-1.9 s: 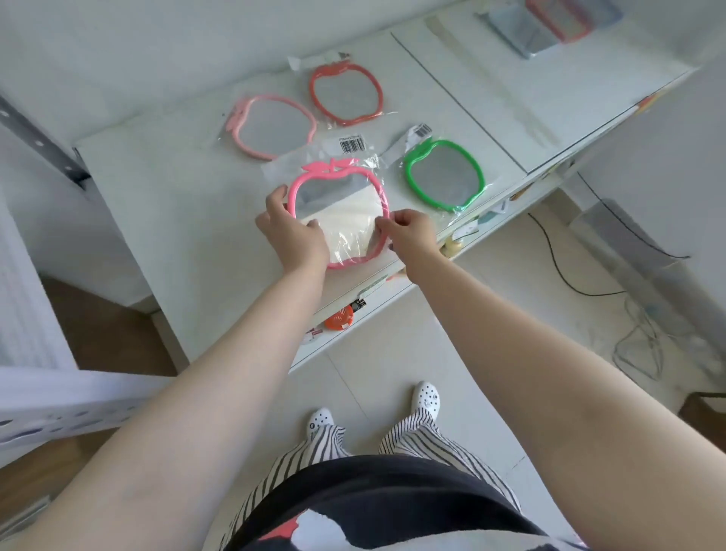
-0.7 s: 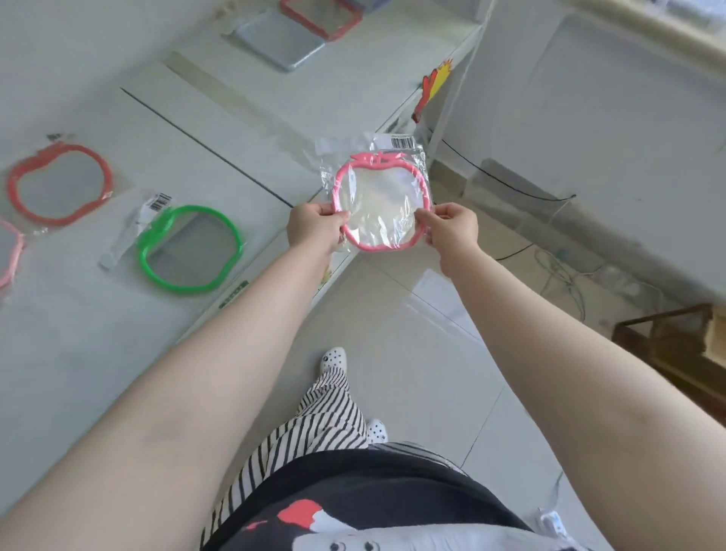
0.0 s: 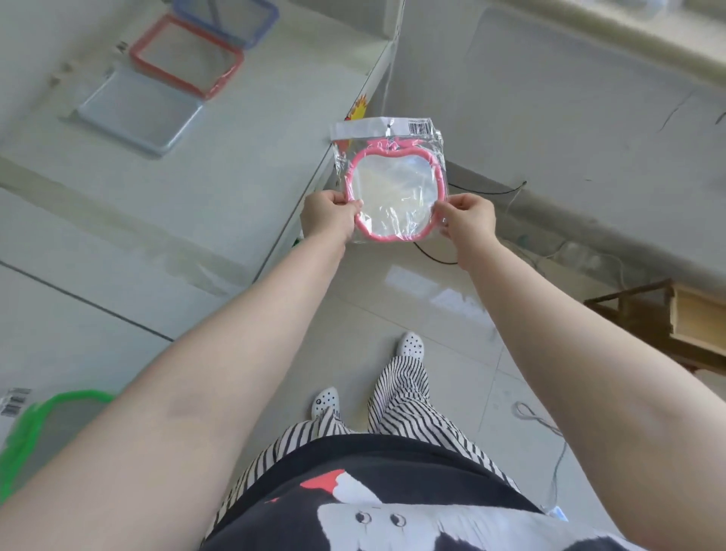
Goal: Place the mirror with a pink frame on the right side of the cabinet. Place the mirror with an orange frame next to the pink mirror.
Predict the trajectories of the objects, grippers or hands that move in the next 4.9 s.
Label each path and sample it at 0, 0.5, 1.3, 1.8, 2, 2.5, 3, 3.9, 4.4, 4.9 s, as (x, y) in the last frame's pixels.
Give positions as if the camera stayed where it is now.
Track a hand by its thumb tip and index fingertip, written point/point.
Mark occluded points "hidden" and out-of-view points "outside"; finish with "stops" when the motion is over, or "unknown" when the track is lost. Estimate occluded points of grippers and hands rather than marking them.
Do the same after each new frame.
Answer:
pink apple-shaped mirror: (395, 192) (401, 113) (334, 36) (319, 55) (319, 52) (319, 53) (320, 48) (313, 58) stops
left hand: (362, 204)/(358, 205) (380, 126)/(380, 126) (323, 49)/(321, 49) (313, 60)/(306, 67) (309, 55)/(306, 64) (313, 65)/(304, 69) (303, 70)/(285, 80) (292, 375)/(263, 373) (191, 517)/(136, 525) outside
right hand: (436, 211)/(436, 210) (443, 113)/(449, 110) (371, 17)/(373, 14) (347, 21)/(345, 36) (349, 19)/(345, 32) (349, 28)/(345, 28) (349, 29)/(345, 8) (297, 283)/(263, 275) (208, 405)/(162, 404) (52, 465)/(0, 460)

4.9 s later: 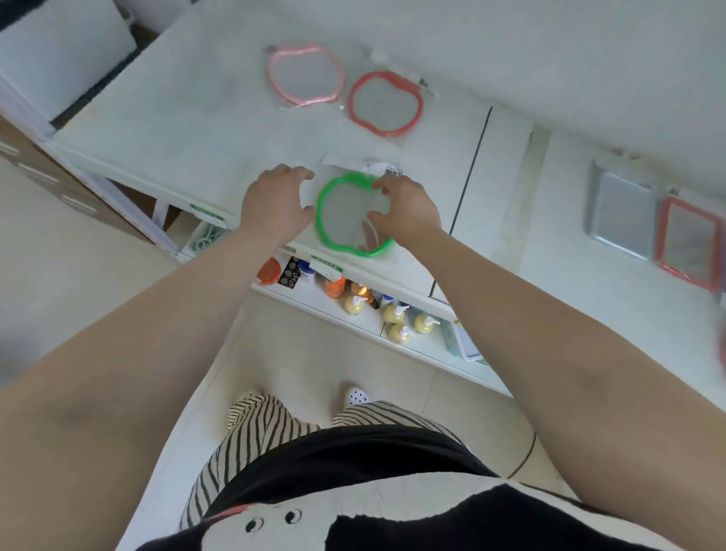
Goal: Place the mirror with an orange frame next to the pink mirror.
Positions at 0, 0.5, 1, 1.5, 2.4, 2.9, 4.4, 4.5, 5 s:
orange apple-shaped mirror: (385, 103) (385, 103) (385, 103) (383, 105) (349, 106) (267, 225) (614, 496) (636, 489) (718, 460)
left hand: (309, 204)/(309, 172) (279, 149)/(293, 122) (305, 95)/(311, 74) (351, 101)/(343, 79) (309, 121)/(303, 104) (216, 229)/(218, 214) (555, 471)/(563, 455) (575, 463)/(585, 450) (660, 450)/(664, 437)
right hand: (372, 211)/(375, 183) (344, 181)/(362, 159) (366, 131)/(385, 114) (395, 122)/(412, 140) (365, 157)/(375, 147) (271, 281)/(294, 282) outside outside (724, 523)/outside

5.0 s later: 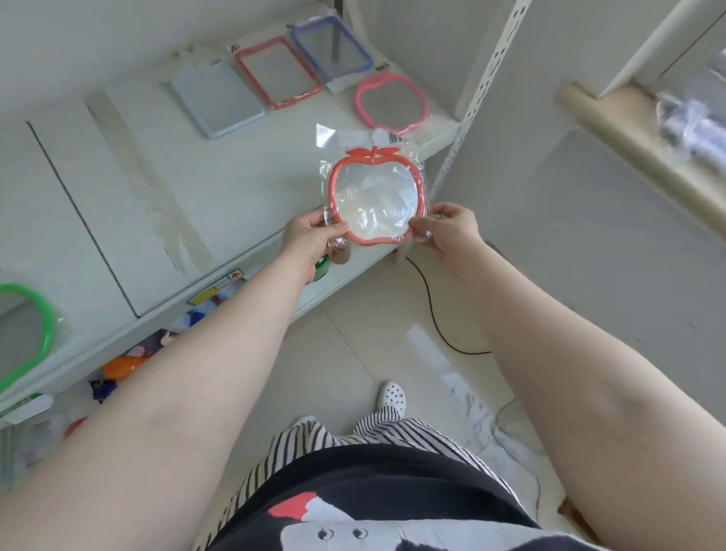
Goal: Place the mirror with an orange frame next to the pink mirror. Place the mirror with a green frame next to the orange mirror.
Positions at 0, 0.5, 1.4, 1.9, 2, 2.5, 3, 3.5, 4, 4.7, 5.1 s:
orange apple-shaped mirror: (375, 198) (350, 138) (332, 131) stops
left hand: (350, 230)/(347, 219) (329, 167)/(327, 166) (320, 154)/(308, 152) (320, 153)/(284, 152) (329, 149)/(289, 128) (350, 154)/(318, 115) (351, 153)/(319, 117) (320, 157)/(305, 131) (256, 286)/(240, 256) outside outside
right hand: (413, 226)/(420, 220) (389, 156)/(393, 146) (366, 132)/(370, 124) (374, 116)/(379, 112) (376, 112)/(382, 102) (372, 122)/(379, 108) (371, 126)/(381, 108) (364, 140)/(359, 120) (311, 243)/(290, 225) (93, 386)/(72, 358) (20, 346)/(5, 316)

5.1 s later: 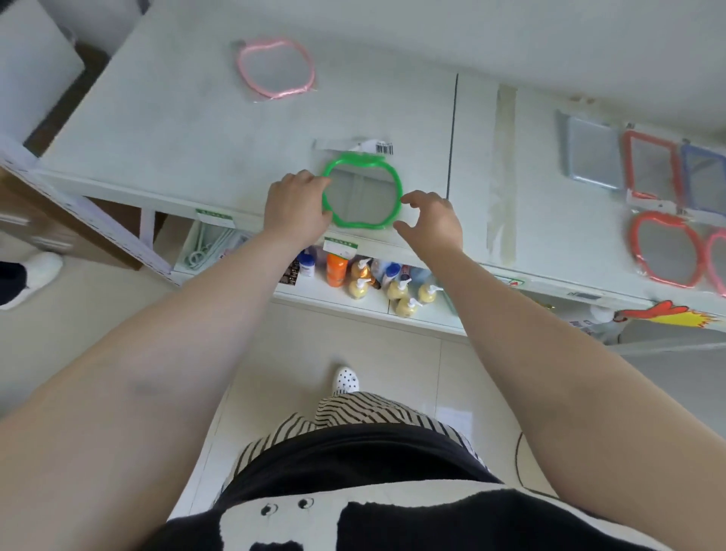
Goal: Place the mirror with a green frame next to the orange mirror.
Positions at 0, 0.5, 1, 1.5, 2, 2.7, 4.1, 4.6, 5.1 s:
green apple-shaped mirror: (362, 191) (365, 195) (371, 222) (448, 321) (532, 411) (634, 345) (589, 234) stops
left hand: (323, 210)/(324, 178) (313, 186)/(308, 166) (320, 197)/(332, 189) (404, 289)/(416, 278) (501, 387)/(507, 368) (608, 325)/(609, 309) (565, 228)/(563, 219) (568, 223)/(557, 219) (546, 259)/(542, 228)
right hand: (400, 220)/(405, 195) (384, 196)/(406, 176) (374, 237)/(390, 239) (453, 355)/(467, 362) (556, 464)/(572, 464) (679, 389)/(690, 390) (635, 242)/(637, 237) (643, 244)/(647, 239) (592, 269)/(595, 249)

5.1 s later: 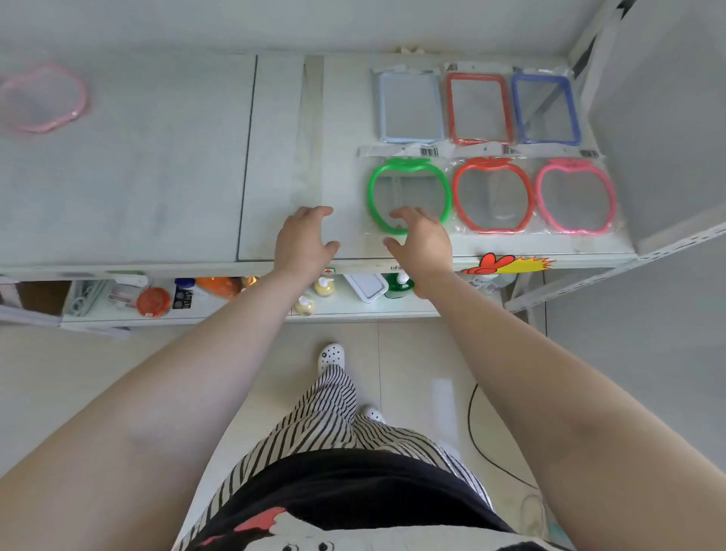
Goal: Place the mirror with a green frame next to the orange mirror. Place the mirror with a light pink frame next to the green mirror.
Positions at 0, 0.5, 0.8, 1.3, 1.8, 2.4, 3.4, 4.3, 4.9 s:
light pink apple-shaped mirror: (43, 99) (43, 99) (43, 99) (43, 99) (43, 99) (60, 99) (68, 141) (229, 312) (304, 250)
left hand: (334, 240)/(328, 208) (178, 287)/(177, 250) (62, 297)/(69, 258) outside outside (15, 120)/(35, 116) outside/(1, 132) (166, 309)/(161, 301) (256, 249)/(249, 243)
right hand: (389, 240)/(393, 217) (246, 276)/(240, 244) (150, 292)/(148, 259) (63, 226)/(62, 196) (30, 168)/(35, 139) (29, 140)/(52, 120) (40, 161)/(60, 159) (248, 326)/(265, 302) (333, 274)/(347, 225)

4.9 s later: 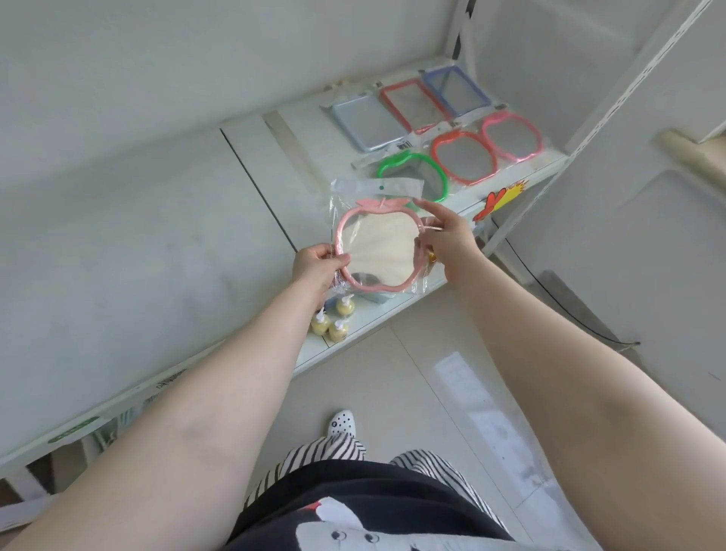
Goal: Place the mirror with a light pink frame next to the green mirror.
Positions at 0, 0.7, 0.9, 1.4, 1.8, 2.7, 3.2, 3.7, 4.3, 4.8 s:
light pink apple-shaped mirror: (380, 245) (352, 202) (350, 197) (346, 208) (343, 212) (345, 213) (339, 216) stops
left hand: (350, 259)/(346, 255) (336, 217)/(328, 216) (337, 213)/(334, 208) (334, 221)/(330, 218) (343, 227)/(304, 205) (348, 225)/(312, 200) (424, 195)/(395, 162) (431, 204)/(405, 169) (438, 201)/(414, 167) (436, 203)/(417, 170)
right hand: (425, 244)/(414, 205) (386, 182)/(368, 158) (387, 183)/(365, 155) (375, 191)/(359, 163) (376, 199)/(372, 167) (376, 207)/(371, 176) (441, 176)/(446, 158) (444, 178)/(447, 162) (478, 163)/(488, 140) (479, 164)/(489, 139)

